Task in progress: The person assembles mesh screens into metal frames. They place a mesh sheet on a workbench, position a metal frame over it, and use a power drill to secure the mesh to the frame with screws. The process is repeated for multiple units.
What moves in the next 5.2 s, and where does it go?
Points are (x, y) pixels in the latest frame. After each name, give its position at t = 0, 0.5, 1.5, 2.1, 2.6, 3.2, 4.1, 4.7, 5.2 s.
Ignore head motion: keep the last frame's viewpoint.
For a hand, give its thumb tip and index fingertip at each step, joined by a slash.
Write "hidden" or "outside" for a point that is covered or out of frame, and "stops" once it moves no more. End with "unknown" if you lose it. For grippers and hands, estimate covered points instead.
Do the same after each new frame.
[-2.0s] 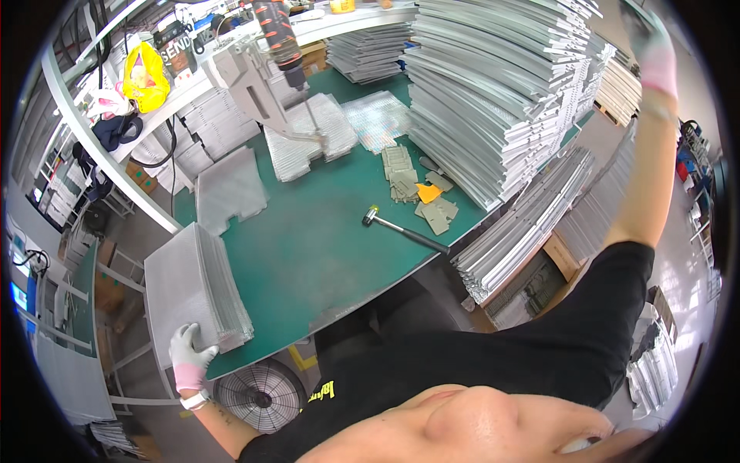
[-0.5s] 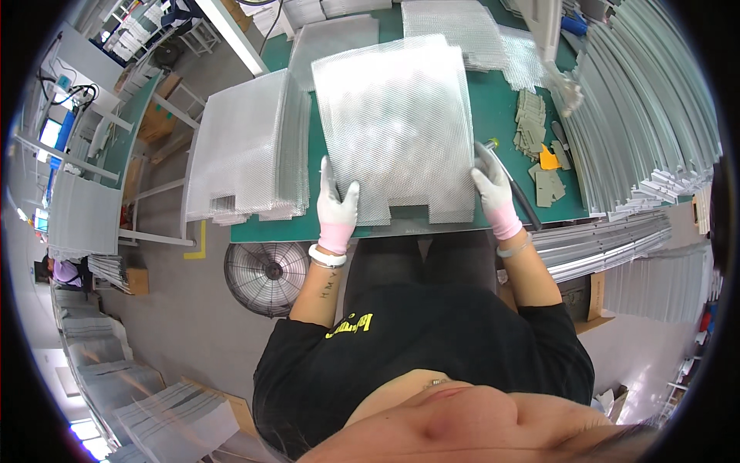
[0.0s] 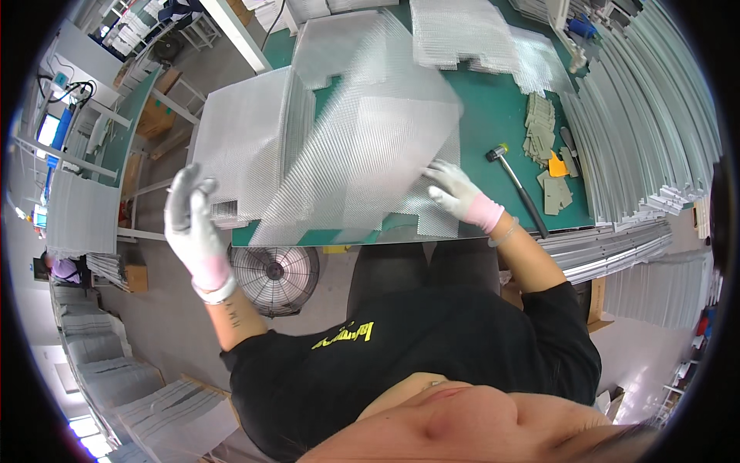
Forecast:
notched fine mesh sheet: (353, 139) (300, 161) (322, 40) (342, 56) stops
notched fine mesh sheet: hidden hidden hidden hidden (405, 156) (400, 159) (411, 153) (199, 132) (241, 149)
left hand: (201, 191)/(186, 167) (188, 282)/(247, 212) (358, 240)/(364, 219) (396, 229)/(383, 198) (365, 202)/(329, 172) (378, 200)/(341, 177) (374, 196)/(334, 170) (183, 201)/(160, 178) (331, 222)/(312, 193)
right hand: (427, 200)/(424, 168) (371, 141)/(385, 117) (353, 15)/(347, 2) (392, 15)/(384, 2) (479, 188)/(475, 163) (448, 192)/(464, 164) (478, 176)/(485, 141) (454, 196)/(465, 163) (464, 188)/(479, 150)

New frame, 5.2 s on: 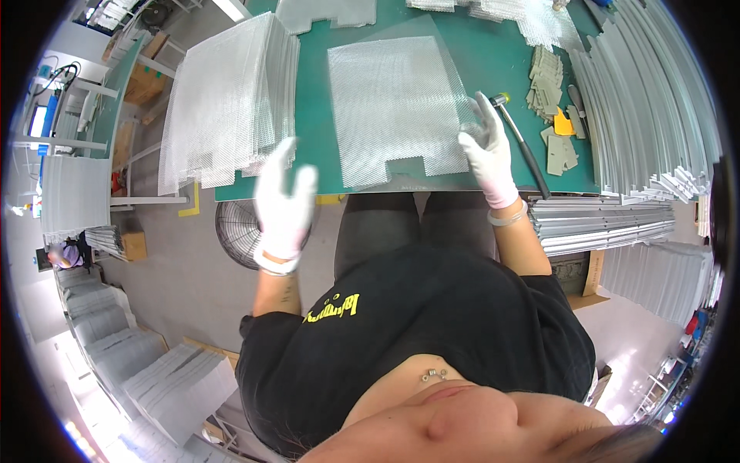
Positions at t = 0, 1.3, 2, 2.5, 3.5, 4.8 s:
left hand: (310, 170)/(289, 141) (374, 181)/(341, 149) (369, 181)/(358, 145) (366, 162)/(336, 119) outside outside
right hand: (457, 136)/(477, 97) (453, 164)/(459, 137) (475, 92)/(478, 75) outside (489, 0)/(499, 3) outside

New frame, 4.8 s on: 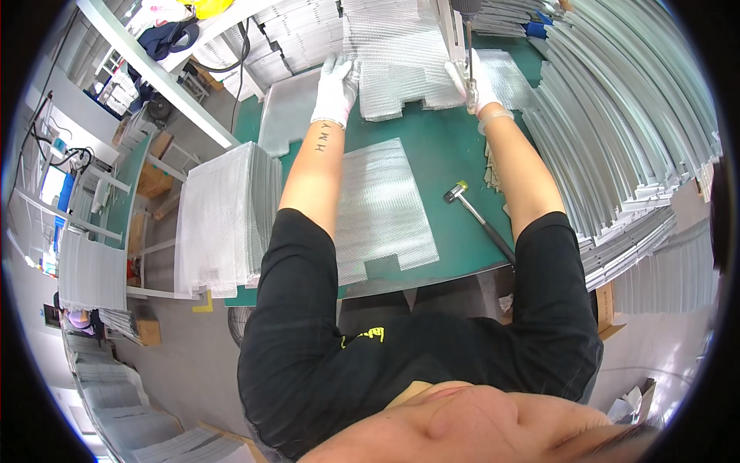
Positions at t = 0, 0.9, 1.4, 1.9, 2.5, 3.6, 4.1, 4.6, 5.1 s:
notched silver mesh sheet: (399, 52) (364, 212) (365, 212) (362, 213) (361, 215) (368, 210) stops
notched coarse mesh sheet: (506, 79) (506, 79) (506, 79) (506, 79) (506, 79) (506, 79) (506, 79) (486, 79) (498, 84)
left hand: (347, 64)/(334, 50) (349, 259)/(316, 236) unknown
right hand: (444, 65)/(463, 50) (417, 238)/(423, 206) (415, 241)/(422, 212) (393, 232)/(392, 208) (220, 225)/(205, 202) (416, 240)/(420, 216) (416, 241)/(420, 218) (478, 107)/(490, 107) (481, 111)/(492, 110)

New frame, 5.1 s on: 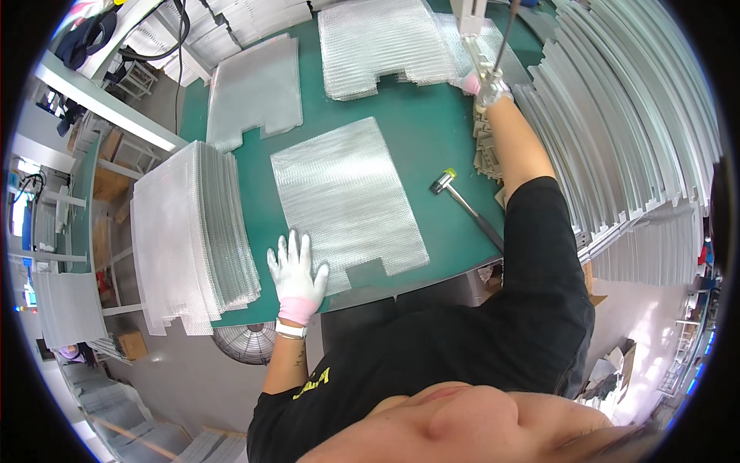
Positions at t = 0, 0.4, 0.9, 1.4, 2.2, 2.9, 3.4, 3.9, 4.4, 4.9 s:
notched silver mesh sheet: (346, 203) (344, 203) (347, 201) (346, 201) (345, 201) (347, 227) hidden hidden hidden hidden
notched coarse mesh sheet: (480, 52) (480, 48) (470, 49) (478, 40) (454, 23) (290, 204) (337, 219) (342, 209) (348, 205) (352, 245)
left hand: (323, 267)/(303, 236) (322, 267)/(302, 236) (324, 264)/(304, 234) (323, 263)/(302, 233) (322, 260)/(303, 232) (331, 257)/(317, 222) (328, 256)/(283, 227) (332, 246)/(301, 220) (326, 243)/(300, 211) (339, 302)/(326, 289)
right hand: (462, 82)/(473, 81) (458, 63)/(472, 59) (474, 50)/(487, 52) (464, 42)/(506, 35) (493, 4)/(521, 36) (386, 272)/(405, 221) (414, 244)/(424, 196) (407, 240)/(412, 213) (472, 166)/(485, 152) (477, 167)/(479, 155)

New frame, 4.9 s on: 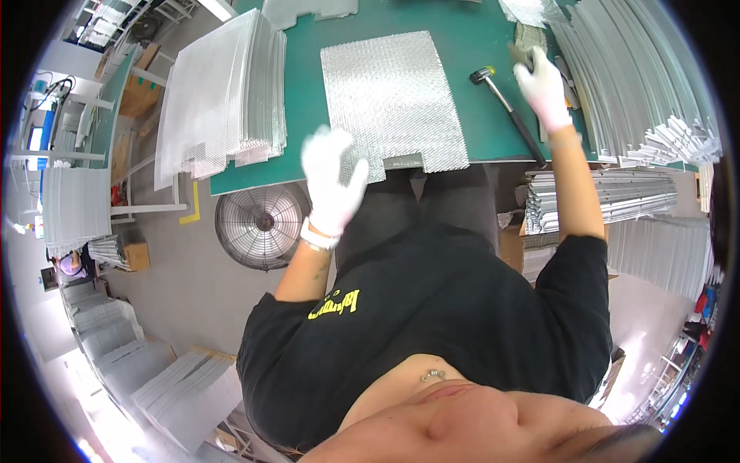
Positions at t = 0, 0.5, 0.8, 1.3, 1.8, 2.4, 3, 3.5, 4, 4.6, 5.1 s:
notched coarse mesh sheet: (391, 104) (394, 105) (395, 111) (392, 112) (393, 115) (405, 137) (410, 129) (407, 120) (416, 101) (405, 86) (405, 86)
olive-grey latch plate: (521, 56) (410, 184) (412, 186) (409, 191) (410, 185) (449, 194) (429, 186) (419, 179) (422, 162) (407, 133) (407, 133)
bendable metal frame strip: hidden hidden hidden hidden hidden hidden hidden hidden hidden (539, 217) (449, 220)
left hand: (365, 166)/(356, 145) (380, 173)/(389, 173) (383, 178)/(392, 177) (398, 187)/(406, 190) (407, 229)/(411, 216) (443, 178)/(455, 144) (411, 140)/(419, 113) (315, 86)/(326, 84) (406, 179)/(416, 146) (459, 243)/(469, 210) (235, 196)/(282, 177)
right hand: (516, 69)/(518, 62) (421, 184)/(408, 182) (419, 184)/(410, 185) (438, 170)/(431, 176) (427, 178)/(414, 186) (461, 178)/(450, 179) (423, 213)/(418, 219) (450, 118)/(472, 97) (561, 220)/(561, 228) (511, 209)/(510, 221) (619, 226)/(607, 208)

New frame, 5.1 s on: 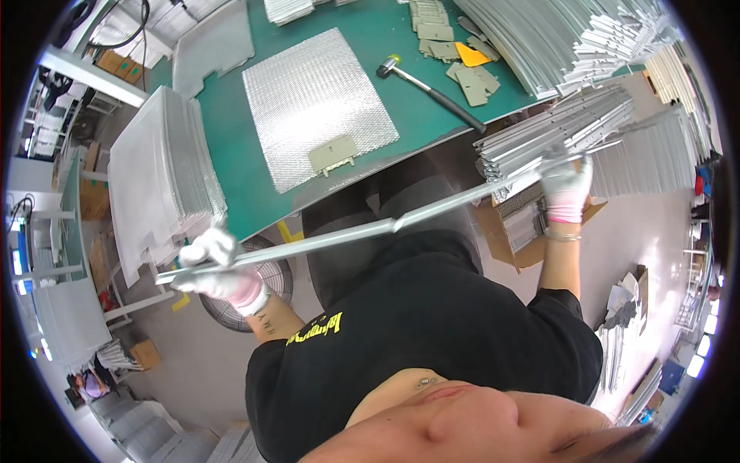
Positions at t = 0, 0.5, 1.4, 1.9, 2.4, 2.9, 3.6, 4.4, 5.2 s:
notched coarse mesh sheet: (317, 109) (317, 109) (304, 96) (311, 93) (313, 90) (318, 87) (314, 109) (274, 108) outside
olive-grey latch plate: (333, 154) (333, 154) (311, 136) (317, 139) (319, 133) (327, 131) (336, 145) (345, 202) (288, 52)
bendable metal frame strip: (395, 225) (449, 254) (441, 248) (441, 254) (447, 256) (447, 253) (464, 247) (447, 277) (397, 160)
left hand: (186, 273)/(219, 242) (254, 219)/(294, 205) (347, 113)/(370, 106) (368, 112)/(369, 107) (370, 106)/(373, 101) (380, 104)/(381, 97) (259, 172)/(266, 150) (243, 251)/(223, 226) (177, 120)/(172, 105)
right hand: (586, 154)/(567, 142) (467, 46)/(443, 60) (408, 167)/(401, 138) (412, 165)/(403, 138) (416, 171)/(407, 141) (415, 168)/(410, 138) (387, 109)/(384, 110) (424, 140)/(409, 108) outside/(410, 3)

